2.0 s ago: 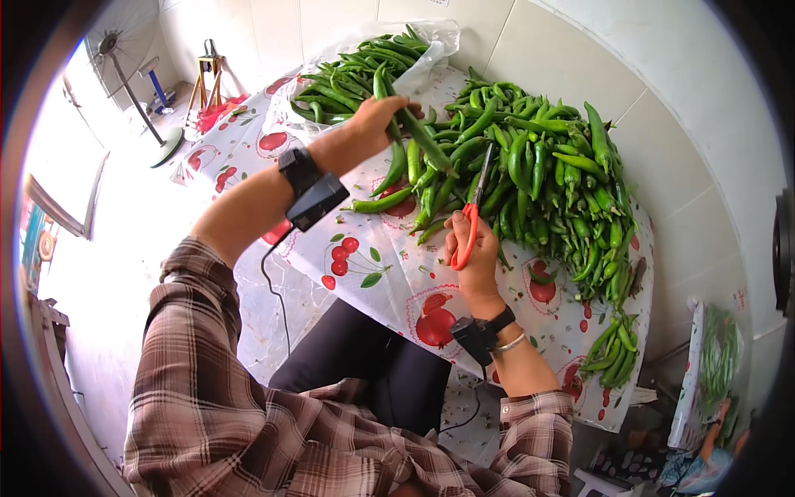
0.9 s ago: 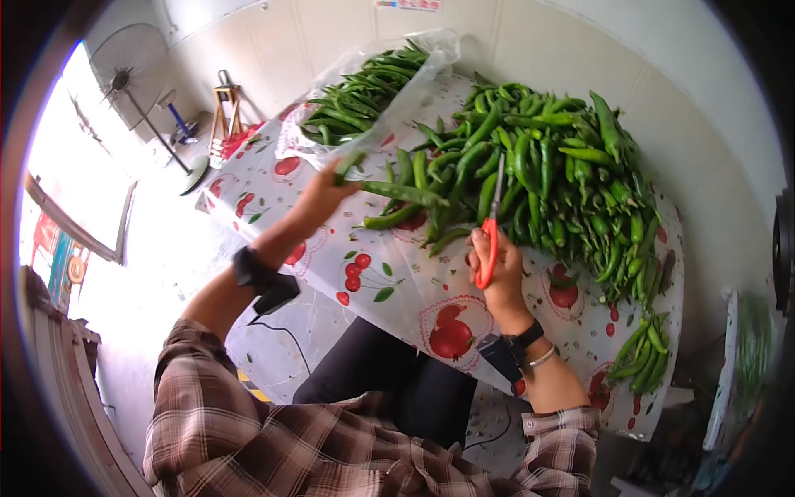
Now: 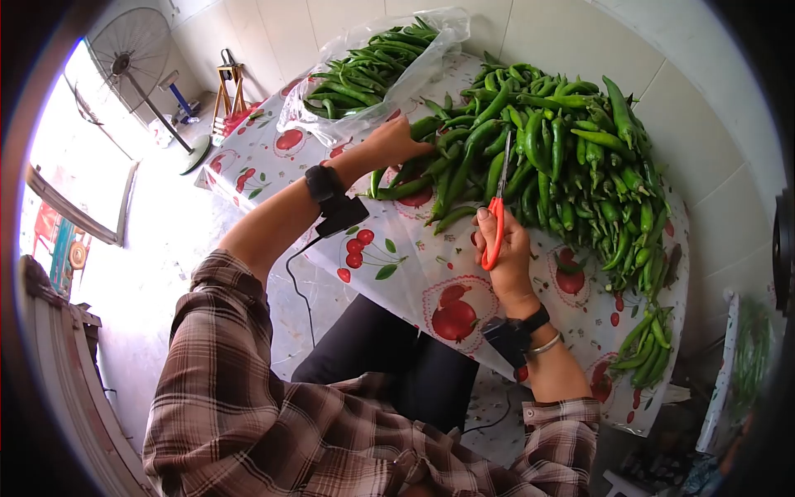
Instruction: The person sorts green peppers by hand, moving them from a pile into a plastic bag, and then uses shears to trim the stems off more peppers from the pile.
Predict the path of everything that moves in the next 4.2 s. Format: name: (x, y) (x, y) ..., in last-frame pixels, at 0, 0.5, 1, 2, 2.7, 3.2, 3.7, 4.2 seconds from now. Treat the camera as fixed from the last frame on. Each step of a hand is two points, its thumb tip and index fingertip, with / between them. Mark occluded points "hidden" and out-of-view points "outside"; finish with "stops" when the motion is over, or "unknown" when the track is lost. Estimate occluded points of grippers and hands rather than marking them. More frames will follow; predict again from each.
bunch of large green peppers: (412, 137) (425, 140) (432, 137) (442, 124) (449, 146) (458, 161) (458, 165) (397, 88)
left hand: (432, 148)/(409, 138) (440, 154)/(412, 136) (438, 163)/(426, 123) (447, 156)/(475, 131) (438, 185)/(446, 161) (444, 198)/(465, 163) (443, 202)/(461, 167) (386, 120)/(403, 73)
right hand: (482, 209)/(481, 230) (480, 211)/(479, 230) (480, 213)/(476, 226) (492, 210)/(473, 219) (479, 228)/(477, 221) (476, 221)/(477, 224) (476, 222)/(474, 227) (494, 210)/(483, 222)

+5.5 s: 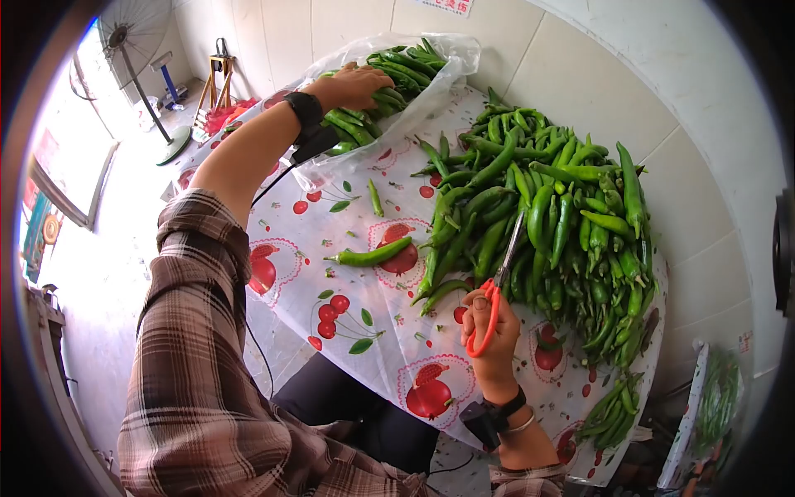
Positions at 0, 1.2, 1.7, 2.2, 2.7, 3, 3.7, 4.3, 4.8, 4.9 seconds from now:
left hand: (372, 109)/(390, 87) (378, 129)/(383, 90) (350, 120)/(350, 85) (310, 131)/(292, 117) (308, 118)/(300, 103) (299, 130)/(302, 125) (338, 108)/(339, 94) (327, 132)/(335, 115) (378, 112)/(385, 82) (385, 121)/(386, 92)

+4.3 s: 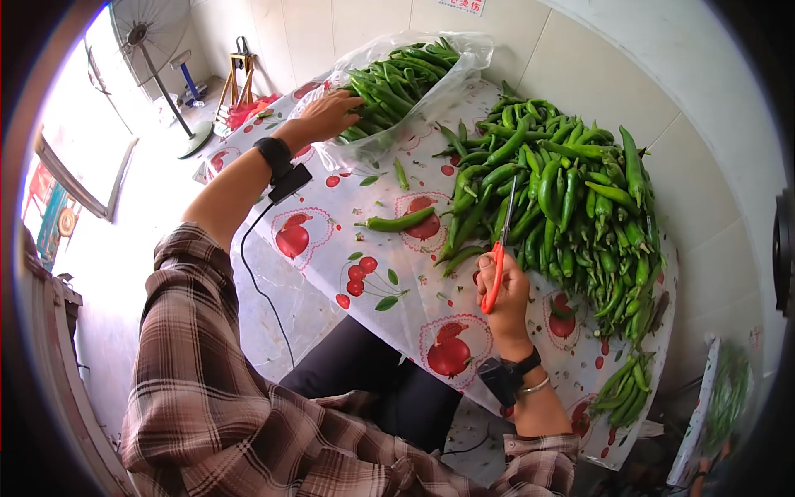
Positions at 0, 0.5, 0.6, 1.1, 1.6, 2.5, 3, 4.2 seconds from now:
bunch of green peppers: hidden hidden hidden hidden hidden (446, 190) (444, 207) (365, 54)
long curved green pepper: (400, 222) (400, 222) (400, 222) (400, 222) (400, 222) (438, 201) hidden hidden
left hand: (357, 117)/(364, 102) (402, 99)/(408, 74) (408, 108)/(409, 83) (401, 118)/(416, 102) (402, 175)/(412, 166) (480, 194)/(458, 176) (465, 204)/(476, 185) (380, 41)/(338, 51)

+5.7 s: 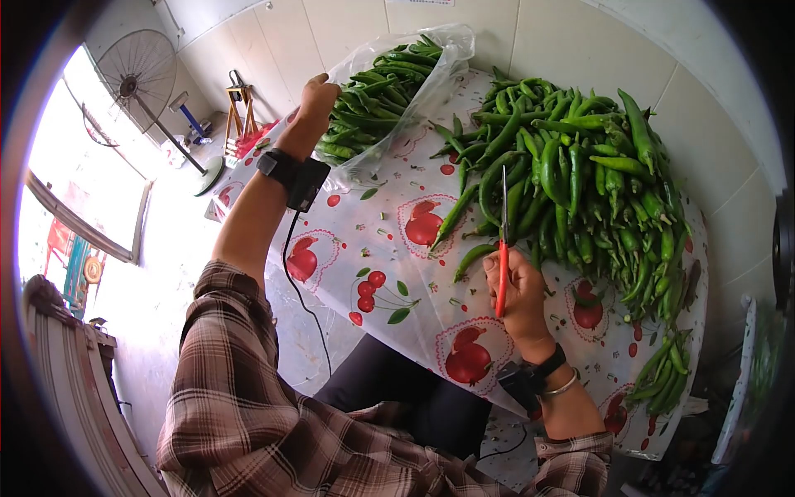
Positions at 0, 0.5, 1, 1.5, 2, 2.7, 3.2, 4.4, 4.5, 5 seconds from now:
left hand: (342, 89)/(342, 76) (387, 100)/(379, 76) (389, 119)/(391, 86) (378, 126)/(376, 96) (340, 262)/(342, 236) (326, 253)/(331, 238) (305, 177)/(304, 173) (346, 254)/(333, 268) (348, 252)/(331, 269) (342, 252)/(326, 272)

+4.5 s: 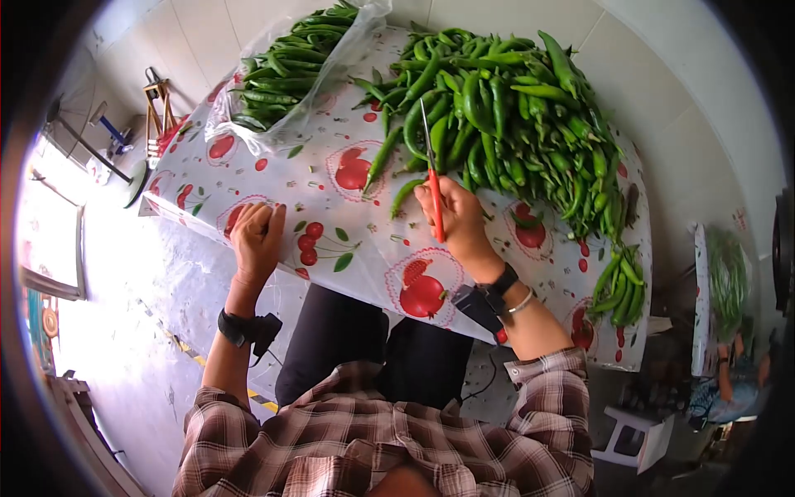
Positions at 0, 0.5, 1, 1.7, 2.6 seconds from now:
left hand: (282, 209)/(268, 230) (276, 210)/(263, 233) (303, 180)/(309, 158) (282, 265)/(296, 237) (189, 196)/(172, 185)

